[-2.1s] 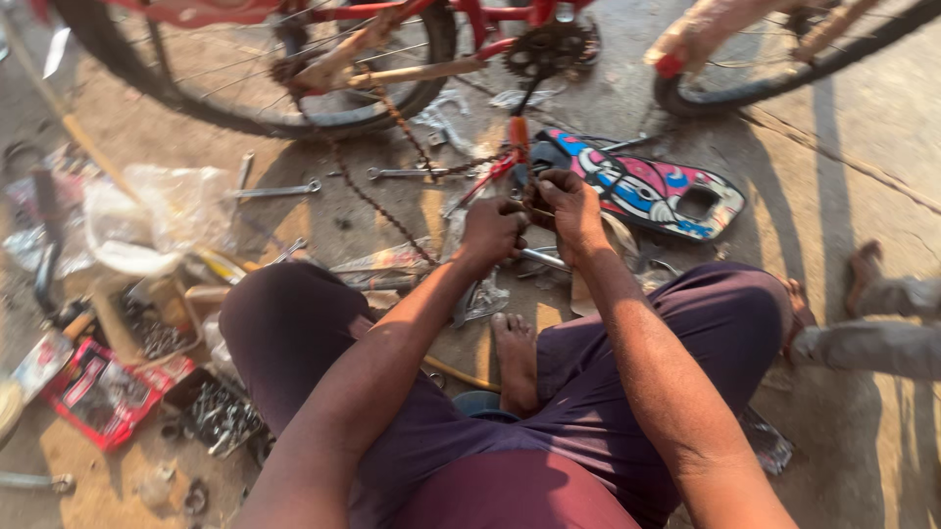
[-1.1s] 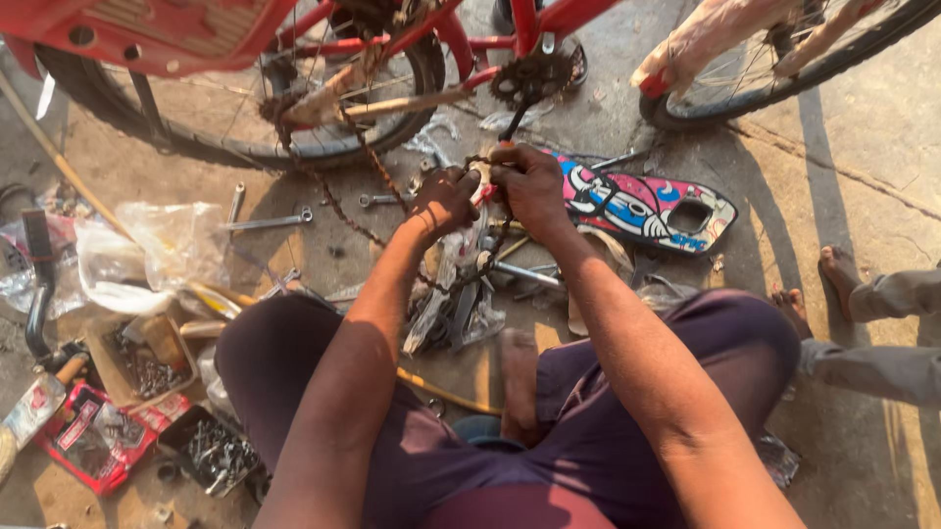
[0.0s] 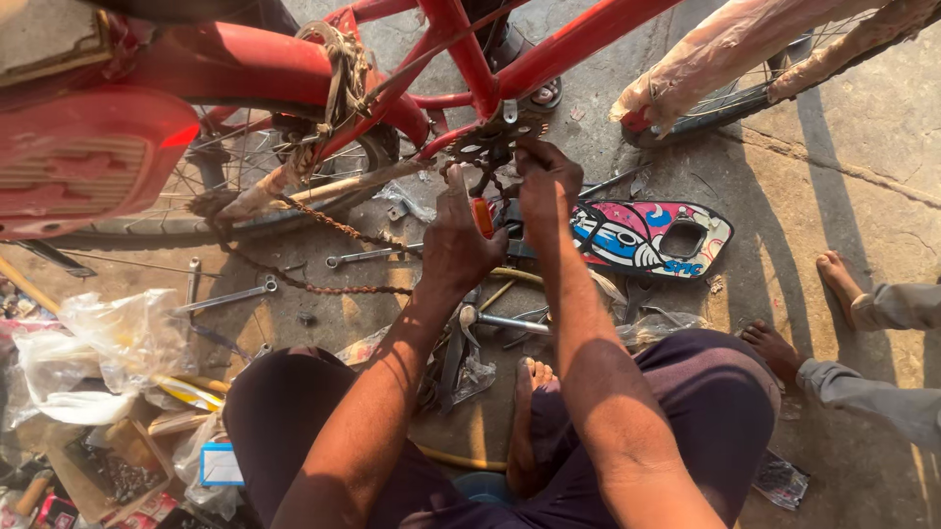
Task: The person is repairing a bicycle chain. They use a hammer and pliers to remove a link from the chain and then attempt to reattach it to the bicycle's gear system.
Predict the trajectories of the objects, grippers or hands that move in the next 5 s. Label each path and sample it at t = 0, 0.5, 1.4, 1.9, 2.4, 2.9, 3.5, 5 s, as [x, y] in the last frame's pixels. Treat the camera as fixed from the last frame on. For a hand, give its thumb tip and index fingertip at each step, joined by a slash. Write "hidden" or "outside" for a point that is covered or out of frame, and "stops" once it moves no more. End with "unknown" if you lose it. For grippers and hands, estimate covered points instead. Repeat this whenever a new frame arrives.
rusty bicycle chain: [404, 250] [404, 250] [416, 242] [413, 241] [415, 240] [416, 239] [416, 234] [401, 245]
left hand: [502, 232]/[447, 166] [506, 216]/[461, 172] [515, 202]/[479, 172] [513, 202]/[477, 175] [512, 195]/[479, 170] [514, 195]/[481, 172] [497, 190]/[477, 172] [497, 219]/[467, 181]
right hand: [517, 148]/[512, 134] [510, 153]/[507, 143] [508, 144]/[503, 142] [512, 147]/[503, 142] [507, 166]/[500, 149] [506, 163]/[499, 150] [499, 162]/[494, 145] [496, 161]/[491, 145]

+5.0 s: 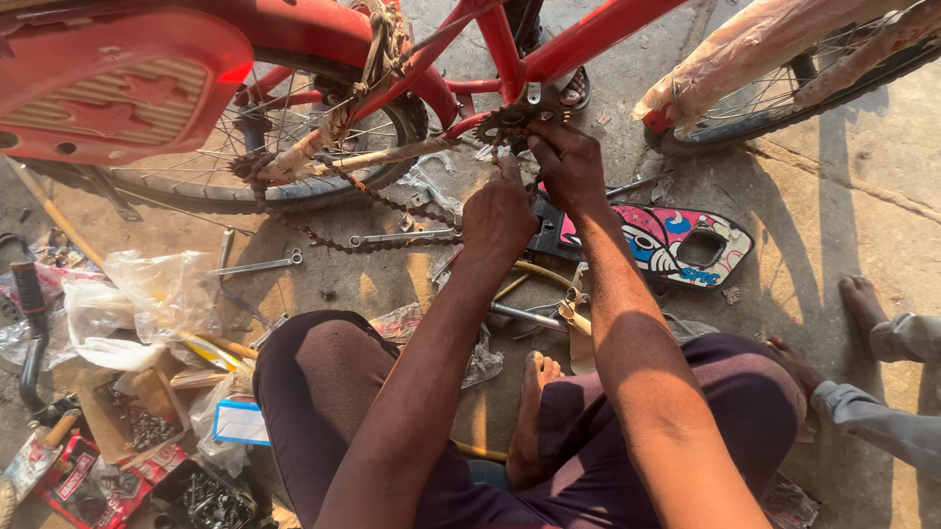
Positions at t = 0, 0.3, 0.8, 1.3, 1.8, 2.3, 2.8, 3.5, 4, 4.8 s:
claw hammer with steel shaft: [535, 317] [535, 317] [579, 309] [615, 220] [570, 204] [592, 193] [613, 185] [578, 195] [558, 197] [538, 306]
left hand: [531, 199]/[504, 159] [530, 200]/[505, 164] [528, 199]/[506, 155] [520, 202]/[507, 165] [518, 206]/[504, 159] [515, 206]/[505, 158] [517, 201]/[512, 178] stops
right hand: [536, 141]/[532, 124] [537, 253]/[535, 253] [530, 306]/[532, 303] [606, 245]/[621, 190] [561, 209]/[577, 162] [583, 211]/[609, 164] [604, 197]/[630, 145] [558, 214]/[575, 170] [554, 190]/[575, 156] [562, 166]/[561, 154]

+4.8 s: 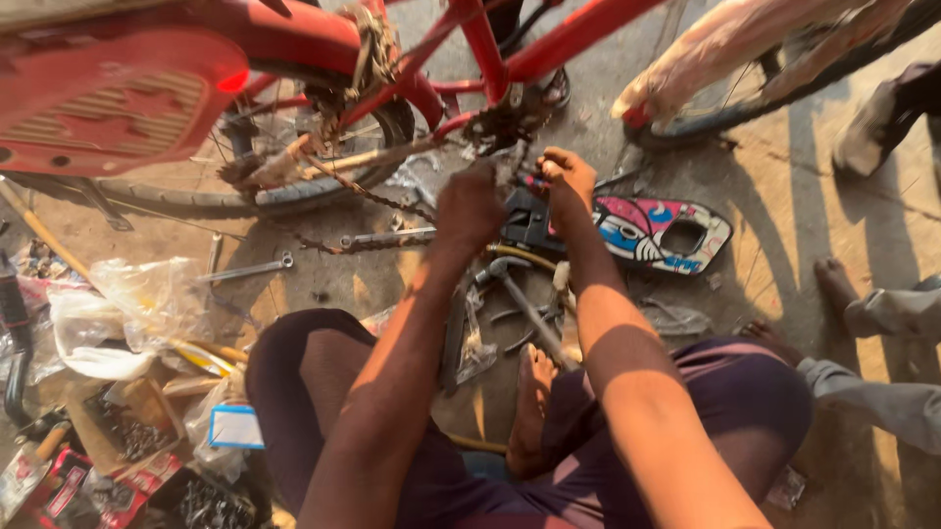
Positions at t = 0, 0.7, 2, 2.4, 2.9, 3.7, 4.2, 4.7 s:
rusty bicycle chain: [423, 220] [341, 307] [335, 308] [338, 302] stops
clear plastic wrapper: hidden [384, 319] [384, 319] [384, 319] [379, 334] [381, 356] stops
slim red-handled tool: hidden hidden hidden hidden [405, 269] [379, 303] stops
left hand: [503, 190]/[495, 175] [418, 326]/[414, 302] [395, 289]/[390, 280] [394, 286]/[390, 287] [402, 285]/[392, 264] [407, 292]/[397, 259] [412, 286]/[402, 271] [404, 284]/[398, 262]
right hand: [545, 167]/[543, 155] [463, 214]/[464, 201] [472, 239]/[474, 224] [452, 278]/[448, 270] [446, 330]/[443, 326] [488, 274]/[492, 260] [432, 317]/[435, 320] [447, 315]/[446, 312]

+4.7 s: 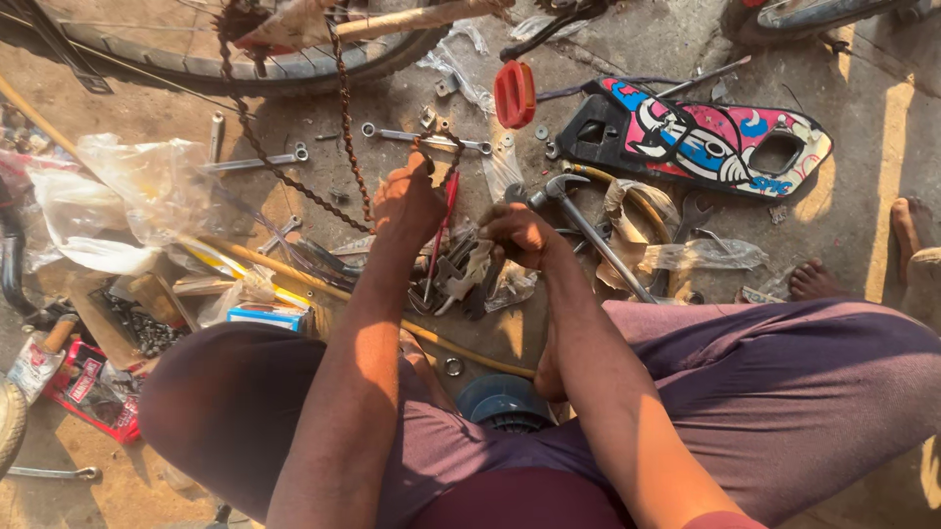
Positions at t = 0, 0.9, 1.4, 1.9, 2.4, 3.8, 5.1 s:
rusty bicycle chain: [365, 206] [358, 199] [361, 192] [365, 196] [380, 196] [389, 174] [391, 185]
pink and blue cartoon chain guard: [697, 141] [697, 141] [697, 141] [697, 141] [695, 133] [753, 143] [753, 143]
clear plastic wrapper: [463, 264] [423, 247] [340, 247] stops
left hand: [434, 189]/[427, 163] [428, 184]/[422, 168] [430, 182]/[422, 166] [443, 184]/[431, 159] [462, 182]/[453, 160] [472, 185]/[466, 163] [457, 196]/[458, 181]
right hand: [479, 229]/[477, 226] [450, 233]/[454, 208] [377, 318]/[380, 303] [534, 179]/[547, 159] [553, 162]/[579, 122] [608, 149]/[612, 140] [572, 137]/[563, 148]

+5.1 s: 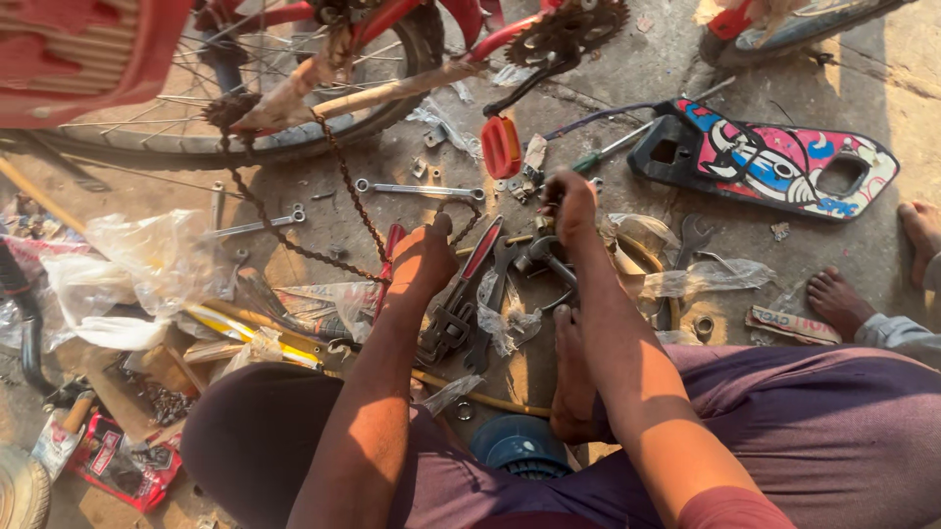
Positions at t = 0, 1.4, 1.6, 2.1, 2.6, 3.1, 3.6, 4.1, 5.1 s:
left hand: [445, 247]/[445, 230] [446, 209]/[455, 218] [448, 211]/[456, 221] [436, 208]/[452, 221] [424, 208]/[453, 216] [441, 210]/[455, 217] [442, 208]/[456, 215] [440, 193]/[442, 172] [461, 195]/[445, 184]
right hand: [559, 170]/[551, 182] [506, 229]/[489, 203] [507, 228]/[489, 203] [516, 205]/[491, 201] [503, 200]/[496, 197] [510, 205]/[496, 194] [496, 200]/[489, 204] [527, 198]/[520, 194] [472, 136]/[468, 144]

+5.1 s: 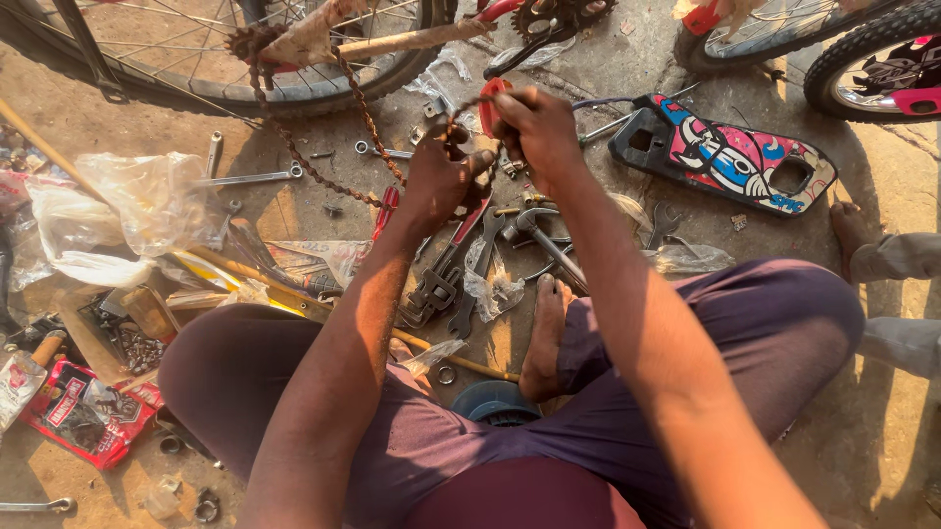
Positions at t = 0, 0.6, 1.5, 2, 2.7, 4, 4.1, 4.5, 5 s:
rusty bicycle chain: [400, 179] [377, 169] [381, 183] [386, 181] [447, 187] [393, 198] [393, 198] [390, 194] [381, 202]
left hand: [485, 154]/[467, 146] [463, 146]/[430, 130] [488, 171]/[461, 146] [455, 130]/[474, 155] [384, 78]/[398, 63] [489, 145]/[491, 158] [489, 146]/[491, 158] [473, 148]/[486, 153] [485, 185]/[454, 148]
right hand: [501, 100]/[495, 109] [505, 88]/[490, 75] [519, 135]/[515, 137] [516, 120]/[510, 130] [602, 128]/[588, 124] [558, 148]/[535, 151] [560, 143]/[533, 153] [540, 147]/[534, 155] [491, 127]/[489, 129]

